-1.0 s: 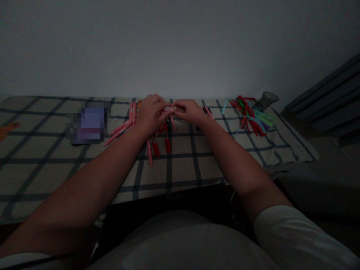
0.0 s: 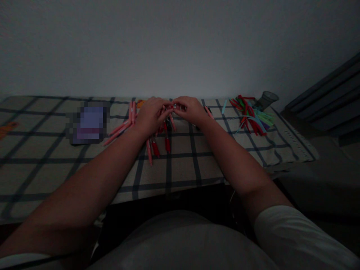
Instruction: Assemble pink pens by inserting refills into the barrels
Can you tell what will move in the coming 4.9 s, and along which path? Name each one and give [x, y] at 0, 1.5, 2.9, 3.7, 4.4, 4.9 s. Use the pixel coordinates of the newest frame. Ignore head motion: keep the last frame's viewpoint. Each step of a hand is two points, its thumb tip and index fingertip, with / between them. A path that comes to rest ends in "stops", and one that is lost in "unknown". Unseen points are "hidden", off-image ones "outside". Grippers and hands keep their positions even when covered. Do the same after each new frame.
white pen refill: [193, 124] hidden [187, 116] [185, 98] [182, 92] [180, 93]
right hand: [174, 111]/[169, 108] [172, 109]/[170, 107] [183, 115]/[185, 117] [180, 84]/[183, 92] [181, 79]/[181, 89] [176, 83]/[177, 93]

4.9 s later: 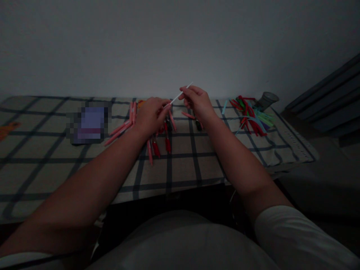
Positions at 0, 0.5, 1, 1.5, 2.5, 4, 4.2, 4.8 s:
white pen refill: [181, 94] [176, 99] [173, 102] stops
right hand: [176, 83]/[178, 94] [171, 91]/[173, 99] [167, 97]/[173, 107] [168, 100]/[172, 108] [180, 119]/[176, 120] [179, 86]/[180, 88] [178, 87]/[180, 88] [177, 89]/[178, 91]

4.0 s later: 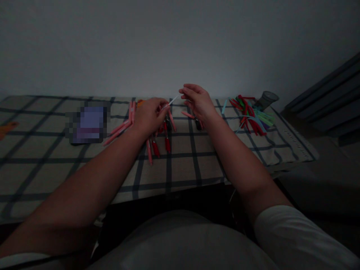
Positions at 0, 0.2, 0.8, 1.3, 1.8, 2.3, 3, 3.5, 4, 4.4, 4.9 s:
pink pen front barrel: [188, 115] [188, 115] [188, 115] [188, 115] [188, 115] [188, 115] [188, 115] [188, 115] [187, 115] [187, 102] [187, 93]
right hand: [179, 85]/[180, 87] [178, 86]/[179, 88] [177, 88]/[178, 90] [177, 86]/[179, 89] [177, 91]/[178, 90] [175, 94]/[176, 93] [173, 95]/[175, 93] [186, 109]/[182, 108] [182, 114]/[186, 117] [183, 102]/[185, 106] [182, 86]/[183, 96]

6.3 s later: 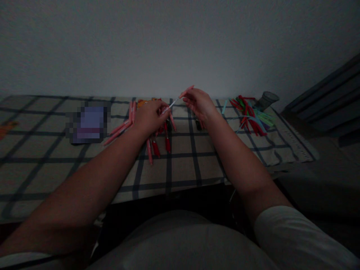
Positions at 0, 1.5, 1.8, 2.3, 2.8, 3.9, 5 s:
pink pen front barrel: [187, 92] [177, 99] [176, 100] [175, 100] stops
right hand: [184, 85]/[185, 92] [172, 96]/[178, 99] stops

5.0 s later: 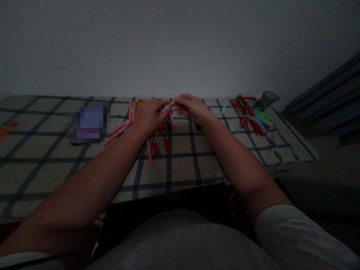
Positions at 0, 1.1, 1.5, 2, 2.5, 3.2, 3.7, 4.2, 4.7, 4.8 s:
right hand: [170, 97]/[177, 101] [173, 95]/[173, 94] [172, 92]/[177, 98] [171, 90]/[178, 100] [174, 90]/[174, 92] [173, 90]/[178, 96] [172, 88]/[180, 98] [175, 93]/[175, 93] [172, 90]/[179, 97] [172, 89]/[180, 97]

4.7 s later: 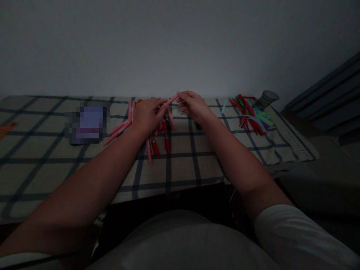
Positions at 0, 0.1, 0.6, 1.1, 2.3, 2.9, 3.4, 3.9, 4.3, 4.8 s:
right hand: [171, 90]/[179, 97] [172, 89]/[179, 97] [171, 88]/[179, 98] [173, 90]/[173, 91] [170, 87]/[180, 98] [172, 91]/[170, 91] [170, 91]/[171, 93] [167, 90]/[178, 100] [168, 90]/[171, 93] [171, 90]/[170, 91]

